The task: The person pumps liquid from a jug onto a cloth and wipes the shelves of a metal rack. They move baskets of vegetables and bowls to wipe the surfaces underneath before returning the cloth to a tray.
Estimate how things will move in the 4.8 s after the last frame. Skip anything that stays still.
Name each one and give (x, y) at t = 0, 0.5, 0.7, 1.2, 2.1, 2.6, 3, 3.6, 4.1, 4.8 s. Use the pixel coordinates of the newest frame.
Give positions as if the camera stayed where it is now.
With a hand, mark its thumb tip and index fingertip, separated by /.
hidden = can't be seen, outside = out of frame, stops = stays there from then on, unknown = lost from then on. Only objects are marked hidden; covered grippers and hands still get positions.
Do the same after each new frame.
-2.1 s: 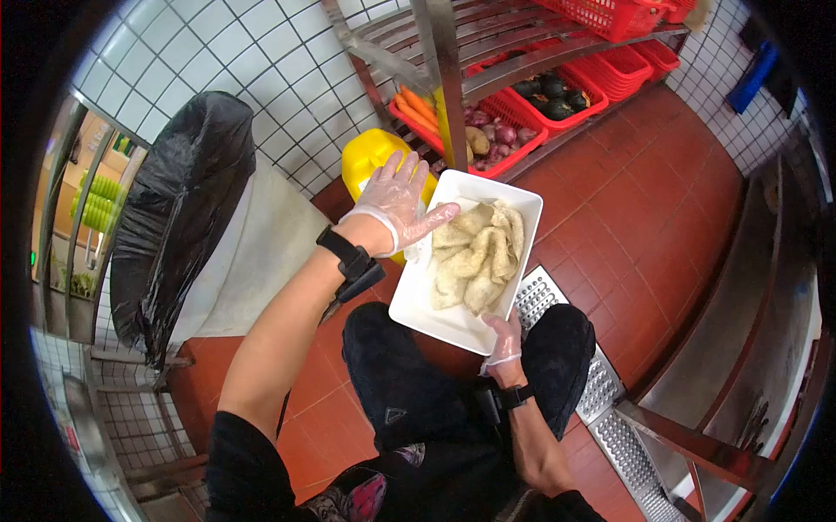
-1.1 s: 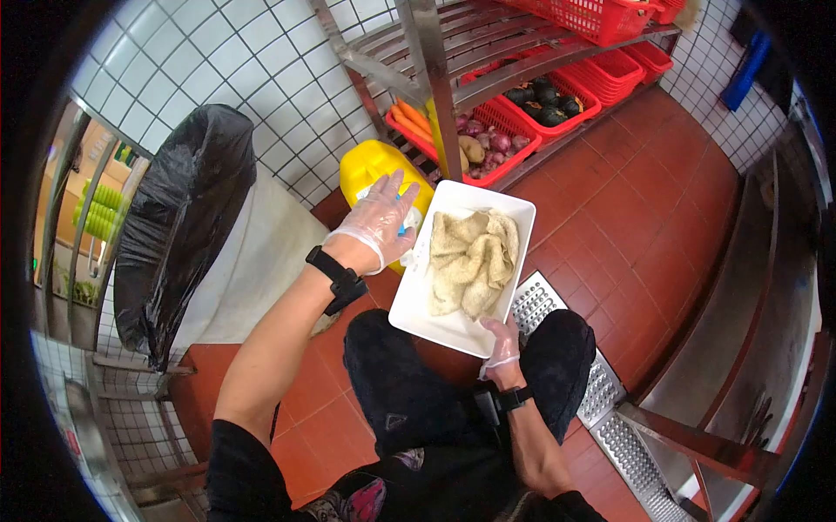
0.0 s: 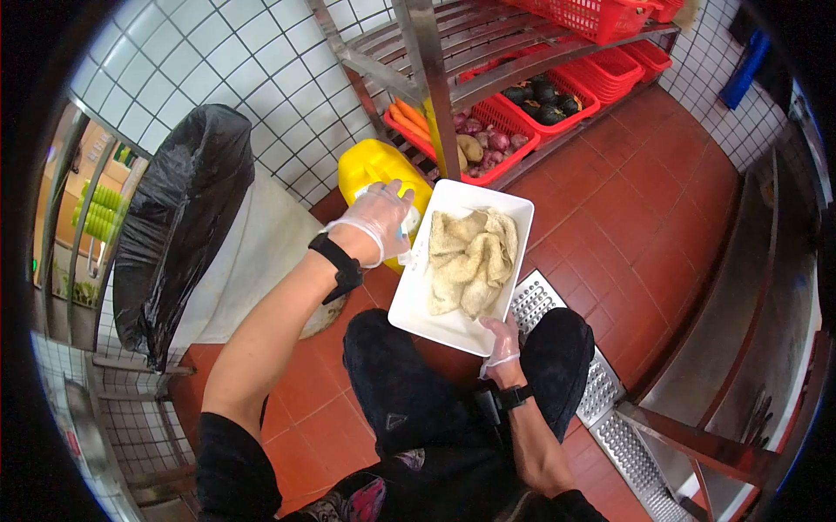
yellow jug's white pump with blue handle: (402, 232) (403, 228) (405, 232) (394, 224) (392, 213) stops
left hand: (402, 239)/(407, 193) (411, 232)/(405, 180) (412, 233)/(407, 183) (396, 233)/(401, 195) (387, 245)/(378, 245) (414, 256)/(410, 262) (406, 250)/(408, 258) (411, 267)/(399, 254) (413, 261)/(407, 258) (405, 255)/(398, 254)

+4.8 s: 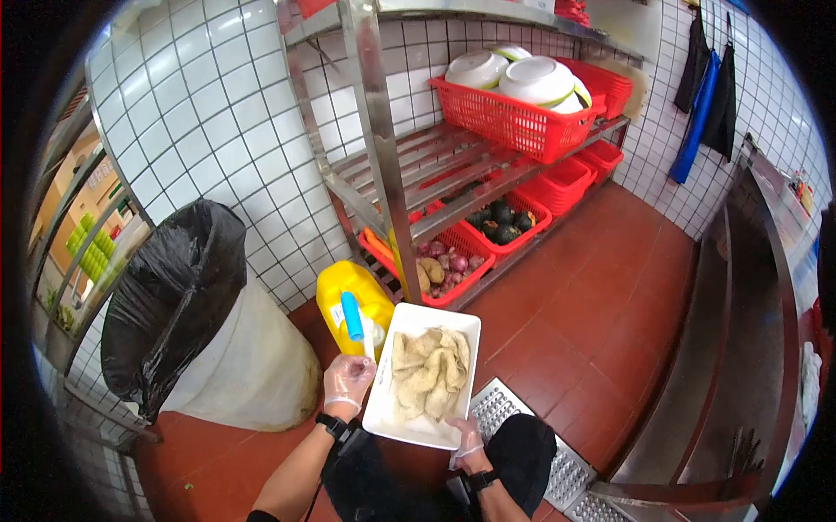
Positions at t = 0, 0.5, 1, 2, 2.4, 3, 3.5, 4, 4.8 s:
white rectangular plastic tray: (422, 376) (427, 374) (491, 355) (642, 359) (663, 326) (693, 310) (658, 286) (625, 268) (593, 281)
beige cleaning cloth: (430, 372) (433, 369) (499, 349) (646, 356) (668, 323) (695, 310) (660, 286) (626, 264) (597, 275)
yellow jug's white pump with blue handle: (359, 328) (350, 326) (382, 259) stops
left hand: (372, 365)/(366, 364) (365, 376)/(355, 359) (363, 391)/(358, 379) (501, 188)/(474, 160) (491, 191)/(461, 165) (493, 191)/(462, 169) (493, 205)/(467, 174) (489, 204)/(466, 170) (499, 201)/(481, 165)
right hand: (449, 421)/(447, 401) (455, 417)/(453, 400) (528, 400)/(521, 394) (656, 399)/(650, 399) (673, 367)/(668, 365) (706, 350)/(701, 348) (674, 317)/(666, 317) (642, 289)/(636, 290) (609, 294)/(606, 296)

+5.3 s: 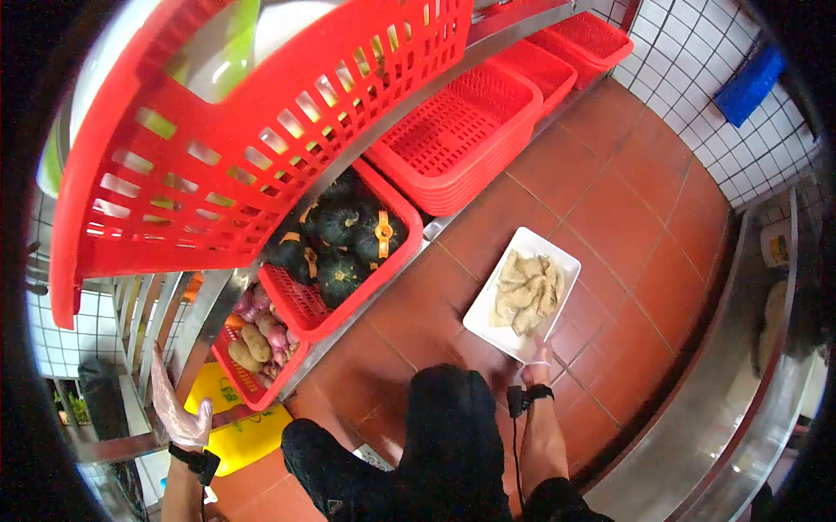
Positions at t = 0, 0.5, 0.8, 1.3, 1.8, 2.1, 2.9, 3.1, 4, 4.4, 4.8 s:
white rectangular plastic tray: (522, 295) (520, 300) (510, 313) stops
beige cleaning cloth: (528, 291) (525, 297) (518, 290) (509, 308) (503, 320) (508, 322) (504, 313) (499, 321) stops
right hand: (539, 334)/(533, 329) (532, 342)/(539, 334) (505, 317)/(519, 285) (515, 311)/(516, 305) (527, 308)/(526, 306) (525, 306)/(534, 299) (502, 309)/(508, 301) (508, 317)/(508, 310) (495, 333)/(500, 304) (512, 309)/(510, 296) (509, 322)/(510, 311)

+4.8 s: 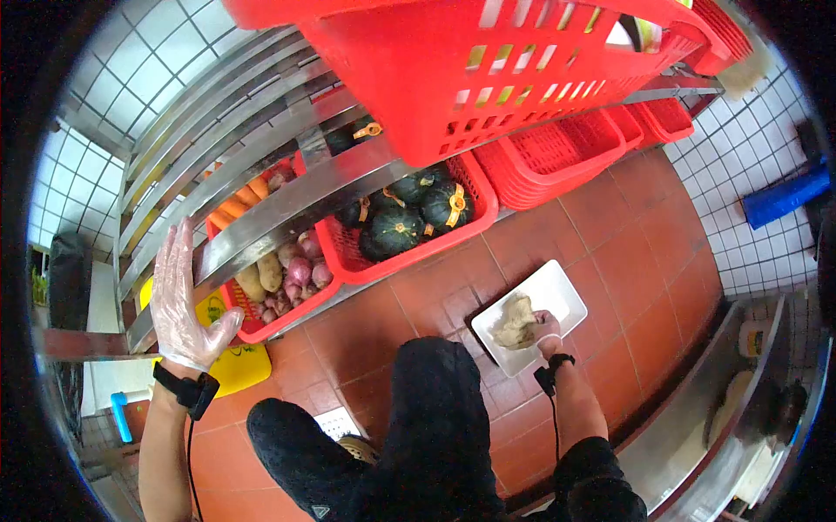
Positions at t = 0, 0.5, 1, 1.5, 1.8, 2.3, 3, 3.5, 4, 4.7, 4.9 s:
beige cleaning cloth: (516, 322) (516, 328) (517, 327) (519, 329) (516, 327) (522, 331) (542, 334) (546, 333) (564, 337) (543, 342) (542, 333)
left hand: (243, 308)/(188, 225) (244, 308)/(188, 225) (241, 311)/(183, 226) (230, 309)/(185, 228) (235, 309)/(186, 225) (487, 348)/(505, 271) (553, 320)/(542, 310) (528, 329)/(532, 312) (530, 318)/(537, 321) (542, 314)/(547, 324) (539, 320)/(543, 325)
right hand: (526, 326)/(530, 316) (509, 325)/(534, 313) (524, 324)/(531, 318) (523, 332)/(531, 318) (510, 339)/(521, 313) (542, 335)/(539, 324) (551, 338)/(556, 322) (574, 334)/(579, 319) (595, 344)/(603, 322) (572, 349)/(573, 338) (566, 346)/(559, 338)

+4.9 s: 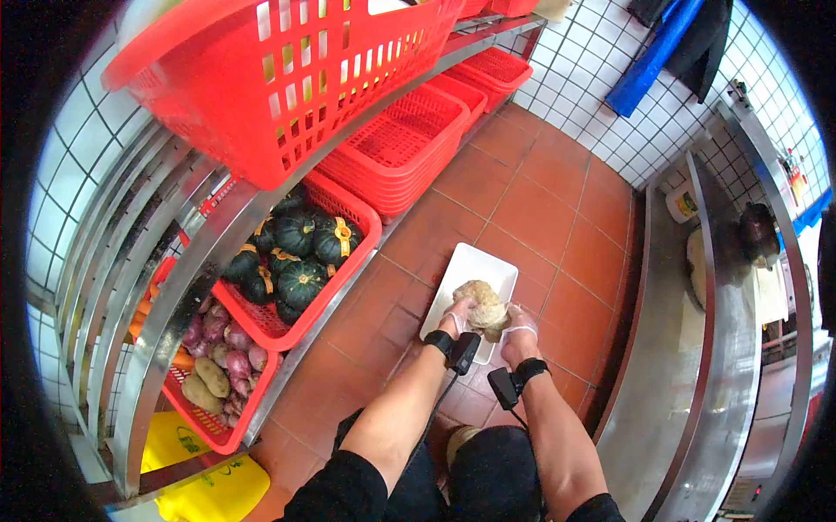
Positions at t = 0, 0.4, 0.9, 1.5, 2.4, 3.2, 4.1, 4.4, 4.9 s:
beige cleaning cloth: (482, 307) (481, 311) (485, 299) (485, 299) (478, 300) (484, 298) (482, 302) (484, 289) (492, 278)
left hand: (473, 298)/(480, 301) (479, 306)/(473, 292) (494, 283)/(484, 286) (488, 294)/(489, 292) (469, 285)/(479, 291) (497, 274)/(493, 290) (487, 287)/(487, 297) (473, 266)/(483, 277) (470, 263)/(457, 250)
right hand: (509, 302)/(499, 301) (498, 299)/(484, 298) (490, 296)/(489, 292) (487, 297)/(486, 297) (509, 292)/(497, 294) (493, 289)/(490, 286) (482, 296)/(486, 291) (487, 281)/(489, 275) (521, 262)/(504, 252)

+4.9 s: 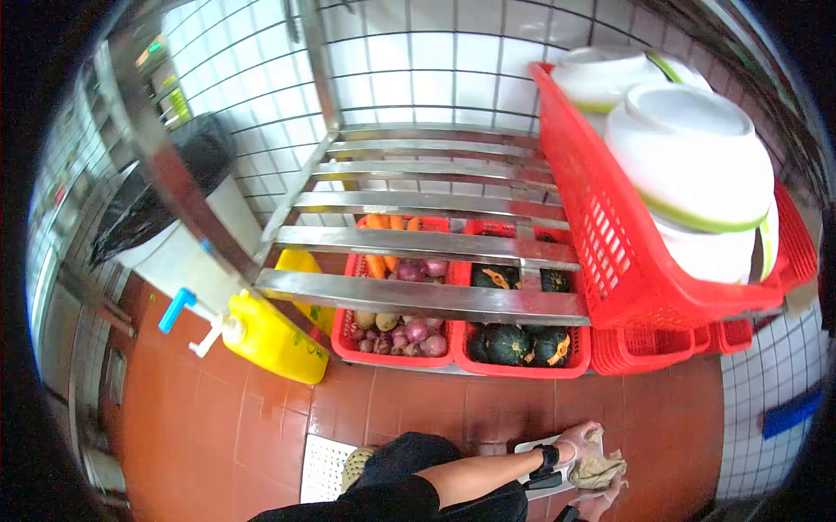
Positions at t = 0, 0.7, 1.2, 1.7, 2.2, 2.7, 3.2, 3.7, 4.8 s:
beige cleaning cloth: (596, 465) (592, 416) (539, 412) (491, 413) (591, 443) (588, 460) (586, 471) (584, 466) (585, 461)
left hand: (598, 445)/(600, 431) (597, 399)/(595, 371) (527, 419)/(524, 402) (480, 415)/(489, 397) (581, 453)/(587, 422) (590, 453)/(586, 450) (598, 464)/(586, 464) (590, 454)/(584, 458) (584, 449)/(585, 456)
right hand: (617, 474)/(616, 458) (622, 427)/(608, 404) (559, 417)/(554, 392) (508, 425)/(506, 402) (597, 452)/(592, 435) (596, 464)/(594, 457) (593, 462)/(582, 462) (593, 465)/(590, 467) (604, 463)/(595, 457)

